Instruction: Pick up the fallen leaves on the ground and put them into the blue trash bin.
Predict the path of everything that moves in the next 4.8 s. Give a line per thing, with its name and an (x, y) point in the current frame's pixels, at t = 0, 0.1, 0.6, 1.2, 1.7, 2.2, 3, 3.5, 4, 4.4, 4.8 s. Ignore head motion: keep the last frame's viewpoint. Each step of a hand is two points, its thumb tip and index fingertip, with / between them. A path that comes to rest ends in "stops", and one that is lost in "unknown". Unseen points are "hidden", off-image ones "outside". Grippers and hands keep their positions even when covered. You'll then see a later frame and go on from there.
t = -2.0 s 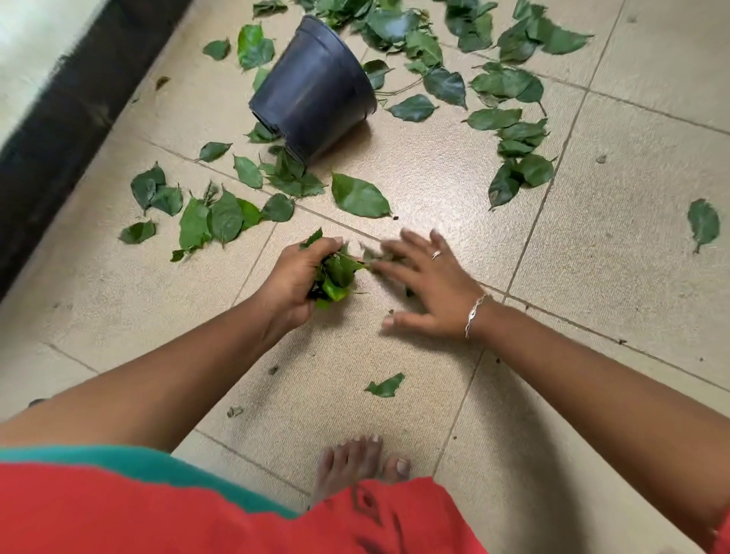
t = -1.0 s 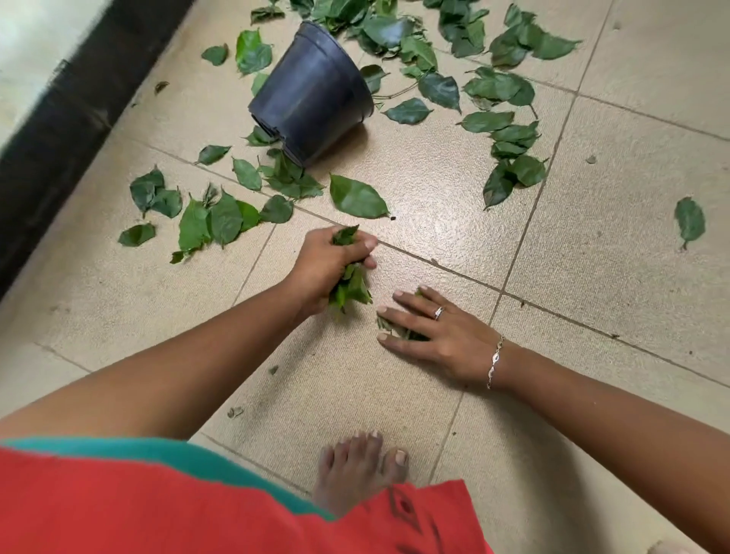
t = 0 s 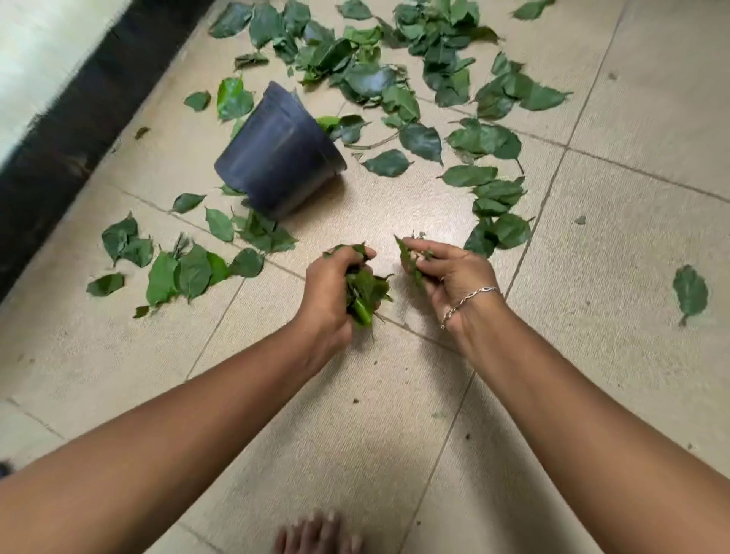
left hand: (362, 256)/(373, 257) (362, 246)/(377, 256) (582, 19)/(602, 182) unknown
right hand: (407, 268)/(402, 249) (418, 272)/(415, 251) outside unknown

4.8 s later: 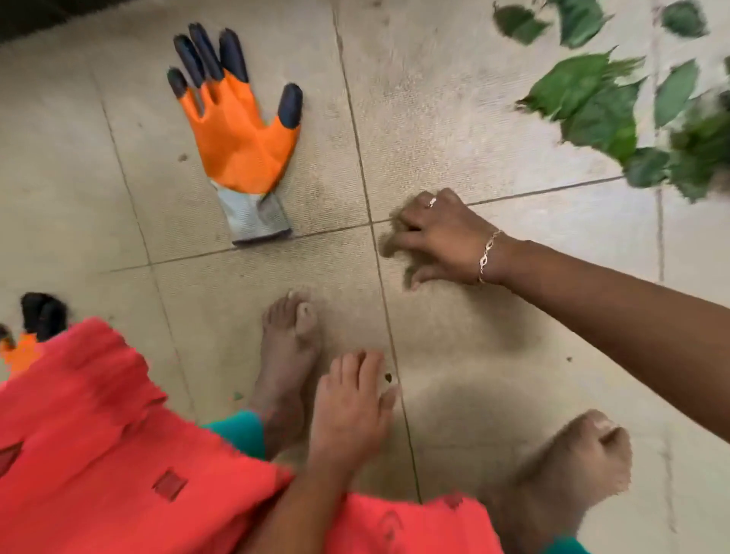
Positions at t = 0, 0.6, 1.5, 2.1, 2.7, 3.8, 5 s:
bunch of green leaves: (587, 103) (587, 103) (587, 103) (587, 113) (457, 132) (525, 154) (565, 176)
left hand: (390, 381)/(374, 352) (401, 275)/(382, 266) (484, 140)/(514, 138) (489, 142)/(497, 134) (438, 104)/(449, 105) (528, 103)/(546, 120) (596, 118)/(592, 151)
right hand: (409, 288)/(397, 252) (461, 260)/(457, 252) (475, 175)/(482, 173) (605, 113)/(581, 100) (553, 11)/outside (650, 50)/outside (625, 162)/(604, 150)

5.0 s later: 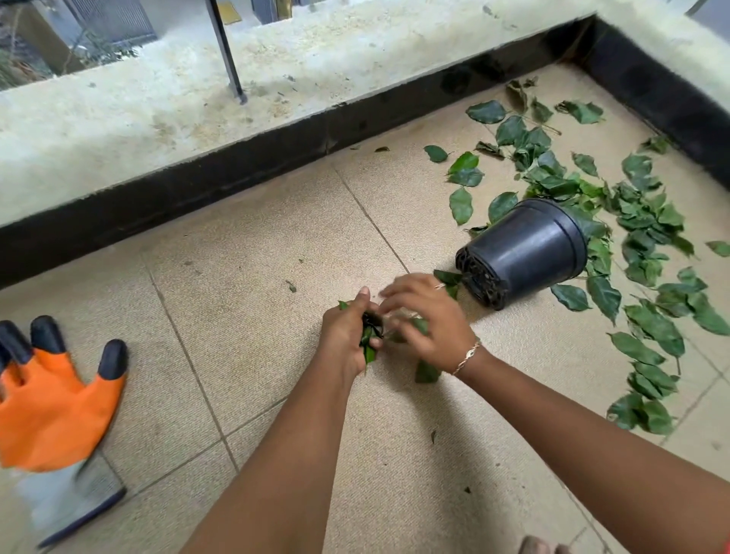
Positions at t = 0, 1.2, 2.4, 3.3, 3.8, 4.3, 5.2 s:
black plastic flower pot: (522, 252) (522, 252) (524, 260) (223, 304) stops
bunch of green leaves: (371, 332) (394, 353) (521, 374) (412, 374) (411, 353) (567, 331) (634, 367)
left hand: (370, 289)/(378, 310) (405, 316)/(412, 325) (533, 349)/(538, 340) (405, 341)/(413, 342) (394, 316)/(410, 326) (564, 285)/(580, 308) (642, 332)/(648, 339)
right hand: (393, 314)/(380, 309) (405, 338)/(406, 301) (578, 232)/(573, 227) (403, 285)/(387, 282) (423, 317)/(422, 312) (597, 311)/(567, 299) (670, 360)/(649, 347)

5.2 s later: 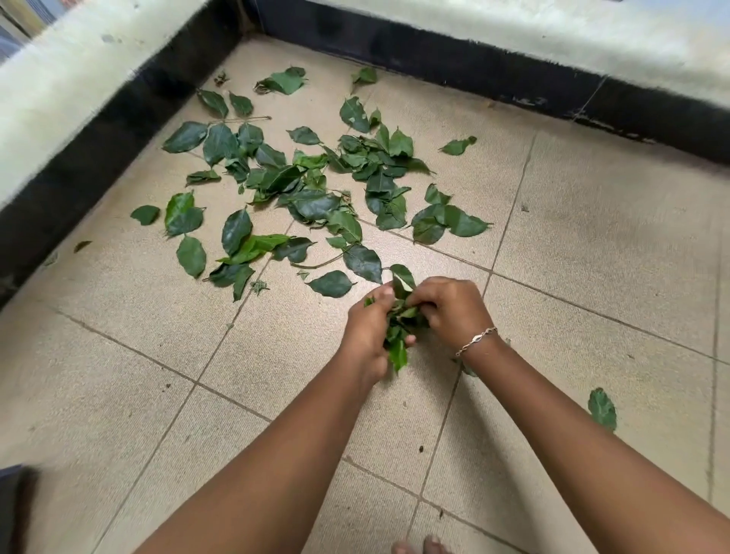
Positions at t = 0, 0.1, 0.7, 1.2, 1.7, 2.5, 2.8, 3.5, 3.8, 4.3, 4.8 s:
bunch of green leaves: (399, 327) (402, 328) (414, 334) (393, 335) (447, 351) outside outside outside outside outside outside
left hand: (391, 289)/(404, 290) (395, 277)/(418, 291) (410, 302)/(421, 305) (387, 298)/(396, 304) (441, 310)/(457, 308) (633, 102)/(690, 75) outside outside outside outside outside
right hand: (426, 299)/(405, 298) (417, 302)/(398, 294) (510, 353)/(579, 341) (474, 361)/(465, 346) (487, 315)/(489, 301) (636, 105)/(671, 69) outside outside outside outside outside

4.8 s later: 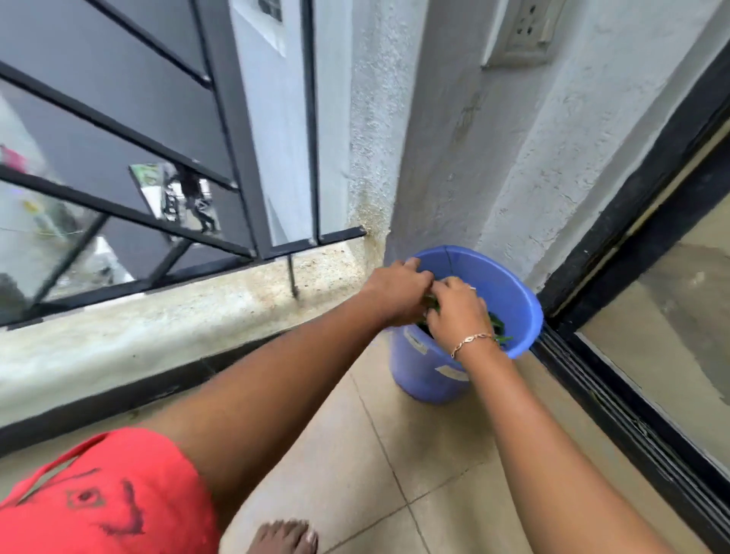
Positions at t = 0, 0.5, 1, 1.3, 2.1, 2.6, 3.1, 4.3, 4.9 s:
left hand: (428, 294)/(424, 280) (123, 493)/(116, 450) outside outside outside outside outside outside outside
right hand: (431, 305)/(430, 289) (139, 492)/(134, 478) outside outside outside outside outside outside outside

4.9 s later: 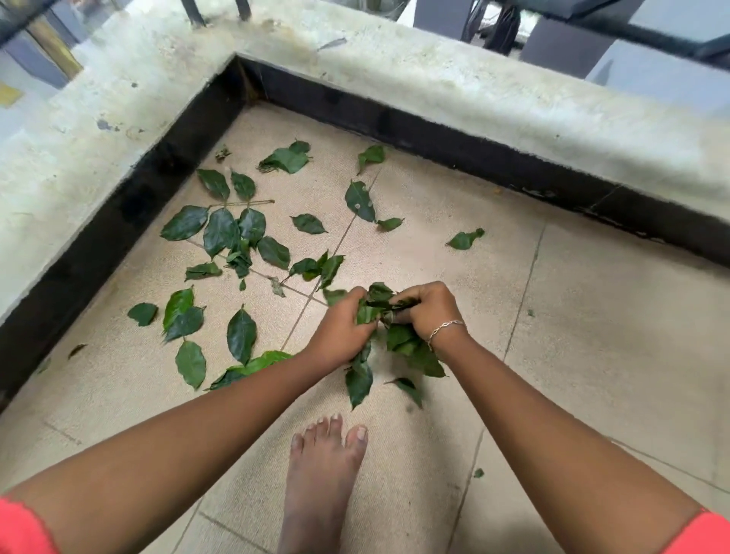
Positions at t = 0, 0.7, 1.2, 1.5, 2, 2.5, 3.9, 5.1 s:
large bunch of green leaves: (388, 326) outside outside outside outside hidden hidden hidden
loose green leaves: (249, 358) (249, 358) (249, 358) (249, 358) (249, 358) (249, 358) (256, 365) (254, 273)
left hand: (378, 318)/(378, 307) outside outside outside outside (458, 331)/(472, 303) (228, 395)/(228, 360) (129, 321)/(88, 326)
right hand: (392, 318)/(386, 300) outside outside outside outside (486, 376)/(465, 370) (321, 411)/(292, 409) (227, 321)/(188, 297)

